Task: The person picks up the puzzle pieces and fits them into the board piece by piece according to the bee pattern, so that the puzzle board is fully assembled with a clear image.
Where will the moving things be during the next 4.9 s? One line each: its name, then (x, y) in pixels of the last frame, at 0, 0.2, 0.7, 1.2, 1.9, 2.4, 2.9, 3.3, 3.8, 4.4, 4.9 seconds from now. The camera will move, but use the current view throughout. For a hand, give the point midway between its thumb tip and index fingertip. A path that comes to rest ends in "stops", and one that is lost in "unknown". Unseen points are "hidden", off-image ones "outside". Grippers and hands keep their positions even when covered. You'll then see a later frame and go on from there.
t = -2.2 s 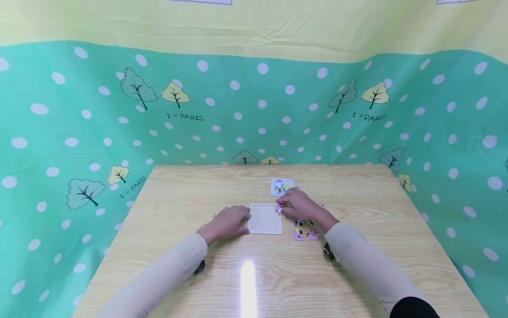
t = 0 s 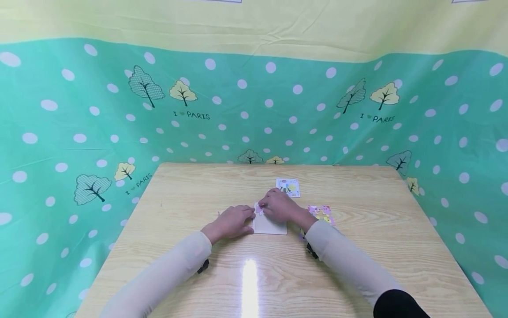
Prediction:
pink edge puzzle piece: (314, 210) (314, 210) hidden hidden (312, 211) (312, 210) (310, 209) (302, 208) (287, 208) (275, 208) (269, 210)
right hand: (258, 208) (263, 207) (283, 205) (299, 207) (310, 209) (310, 210) (309, 209) (301, 208) (286, 207) (273, 208) (267, 210)

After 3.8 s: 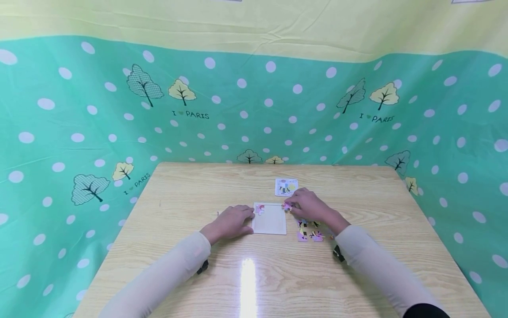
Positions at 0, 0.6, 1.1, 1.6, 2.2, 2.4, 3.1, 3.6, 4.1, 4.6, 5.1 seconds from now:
pink edge puzzle piece: (287, 208) (275, 208) (268, 210) stops
right hand: (285, 207) (273, 208) (266, 210) (265, 211) (266, 210) (265, 210) (279, 206) (292, 206) (303, 205) (316, 206) (322, 209)

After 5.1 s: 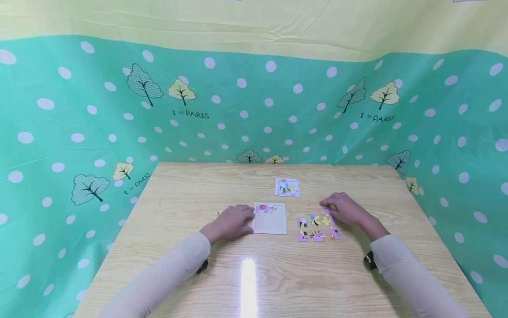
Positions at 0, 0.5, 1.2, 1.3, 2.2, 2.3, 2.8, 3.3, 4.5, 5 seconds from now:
pink corner puzzle piece: (325, 210) (326, 210) (324, 209) (323, 208) (301, 207) (297, 206) (287, 207) (279, 209) stops
right hand: (322, 208) (323, 211) (321, 208) (320, 207) (297, 206) (294, 206) (283, 208) (275, 210) stops

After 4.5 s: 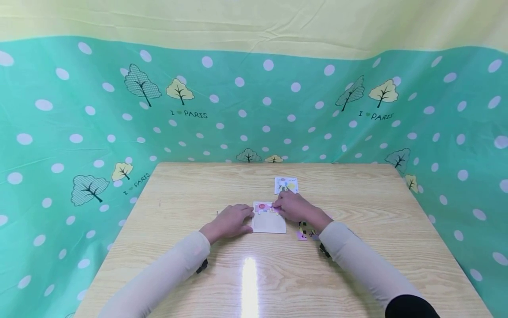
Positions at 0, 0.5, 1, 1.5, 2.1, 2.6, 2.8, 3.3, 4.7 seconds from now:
puzzle piece with bee tail and wing: hidden hidden hidden hidden (302, 223) (302, 222) (302, 222) (299, 220) (264, 216)
right hand: (272, 210) (275, 208) (286, 210) (294, 219) (298, 224) (298, 224) (299, 224) (297, 222) (260, 217)

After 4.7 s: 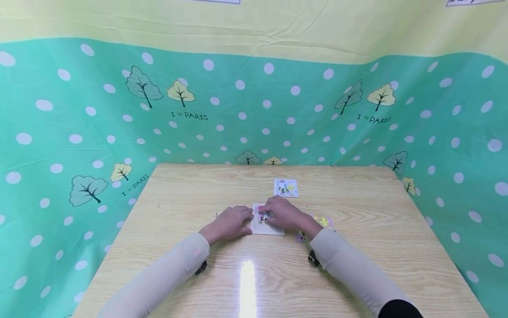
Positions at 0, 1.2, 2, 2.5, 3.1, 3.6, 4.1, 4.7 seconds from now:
right hand: (260, 218) (255, 219) (255, 219) (263, 212) (281, 213) (298, 215) (308, 217) (313, 222)

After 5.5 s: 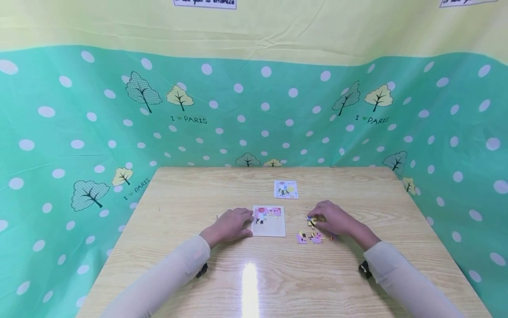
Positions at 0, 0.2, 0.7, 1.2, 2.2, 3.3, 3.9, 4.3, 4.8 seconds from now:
puzzle piece with yellow-black bee body: (312, 223) (309, 219) (295, 219) (283, 219) (268, 221) stops
right hand: (310, 223) (307, 220) (291, 219) (280, 219) (264, 222) (266, 220) (280, 215) (296, 215) (313, 218)

